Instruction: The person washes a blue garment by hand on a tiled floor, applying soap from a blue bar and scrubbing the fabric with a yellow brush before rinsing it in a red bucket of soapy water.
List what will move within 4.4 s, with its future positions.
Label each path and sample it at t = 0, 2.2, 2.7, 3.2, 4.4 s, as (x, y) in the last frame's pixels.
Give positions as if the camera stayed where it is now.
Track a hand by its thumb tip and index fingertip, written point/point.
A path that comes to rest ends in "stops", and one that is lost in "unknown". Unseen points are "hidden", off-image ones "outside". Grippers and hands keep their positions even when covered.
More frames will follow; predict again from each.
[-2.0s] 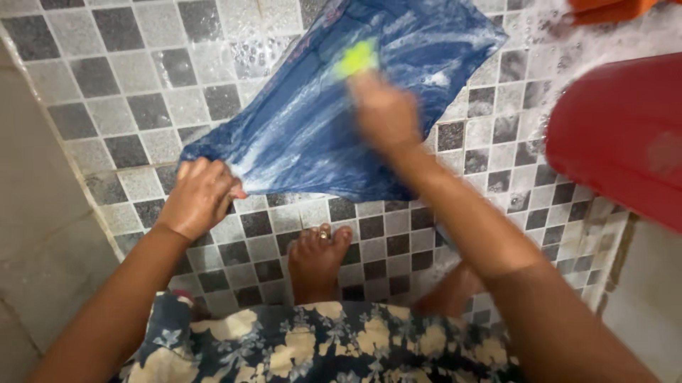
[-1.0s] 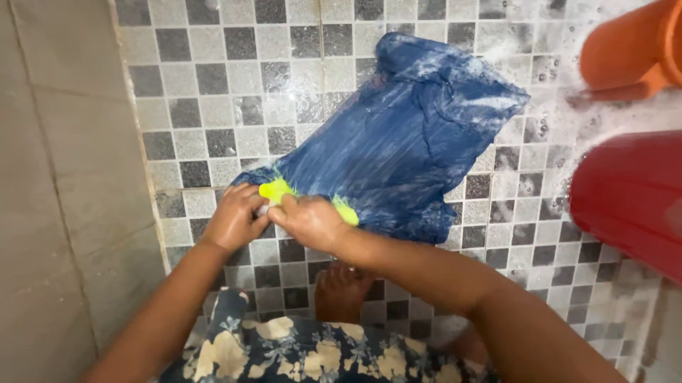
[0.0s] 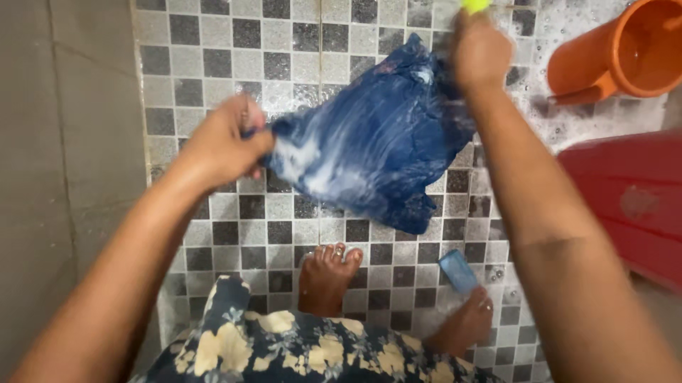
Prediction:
blue garment: (373, 144) (412, 122) (409, 116) (407, 128) (399, 127)
yellow scrub brush: (475, 11) (387, 101) (350, 100) (323, 168) (338, 165)
left hand: (266, 139)/(258, 130) (324, 207)/(334, 161) (317, 195)/(321, 161) (305, 228)/(293, 151) (297, 235)/(287, 164)
right hand: (460, 23)/(462, 22) outside (350, 124)/(339, 108) (320, 191)/(316, 177) (354, 192)/(330, 175)

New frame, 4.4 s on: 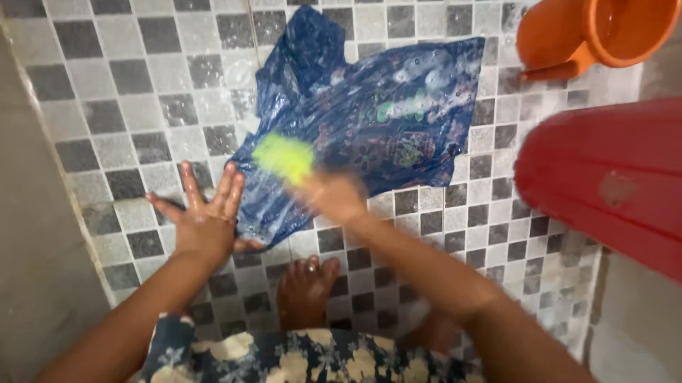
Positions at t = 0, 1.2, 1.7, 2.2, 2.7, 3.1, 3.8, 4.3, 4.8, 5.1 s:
blue garment: (357, 122) (347, 125) (338, 118) (341, 122) (330, 127) (328, 129) (486, 186) outside outside outside
yellow scrub brush: (298, 167) (260, 123) (262, 191) (260, 177) (363, 154) (444, 149) (501, 232) stops
left hand: (261, 247)/(241, 173) (245, 255)/(222, 178) (241, 252)/(219, 184) (242, 249)/(219, 173) (243, 249)/(219, 171) (236, 230)/(210, 178) outside unknown
right hand: (318, 193)/(291, 178) (297, 158)/(256, 143) (277, 207)/(253, 201) (253, 205)/(253, 196) (350, 164)/(349, 152) (431, 169)/(434, 146) (408, 177)/(447, 143) outside outside outside

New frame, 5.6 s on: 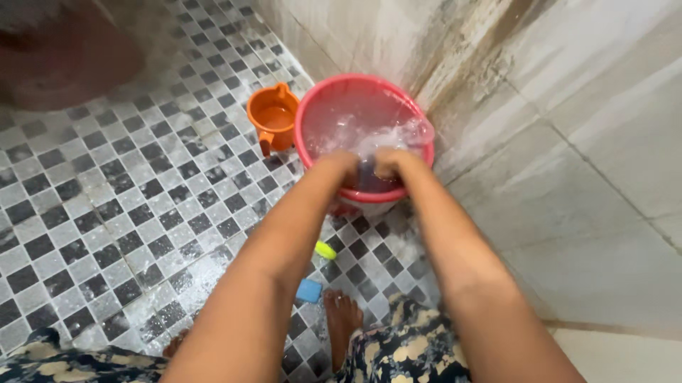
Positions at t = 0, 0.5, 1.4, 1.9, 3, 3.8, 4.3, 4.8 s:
blue garment: (368, 172) (426, 39) (381, 149) (388, 98) (377, 100) (384, 101) (282, 74) hidden
left hand: (353, 179)/(351, 167) outside (354, 154)/(356, 145) outside (313, 105)/(337, 104) (377, 80)/(385, 95) (270, 52)/outside outside
right hand: (380, 163)/(374, 158) outside (390, 141)/(386, 137) (421, 9)/outside (449, 28)/(443, 22) (383, 109)/(392, 113) (247, 88)/(260, 71) outside

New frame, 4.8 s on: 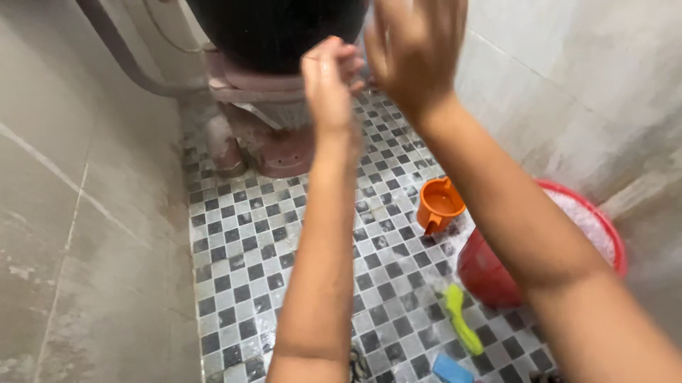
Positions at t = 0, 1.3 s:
left hand: (332, 50)/(341, 42) outside

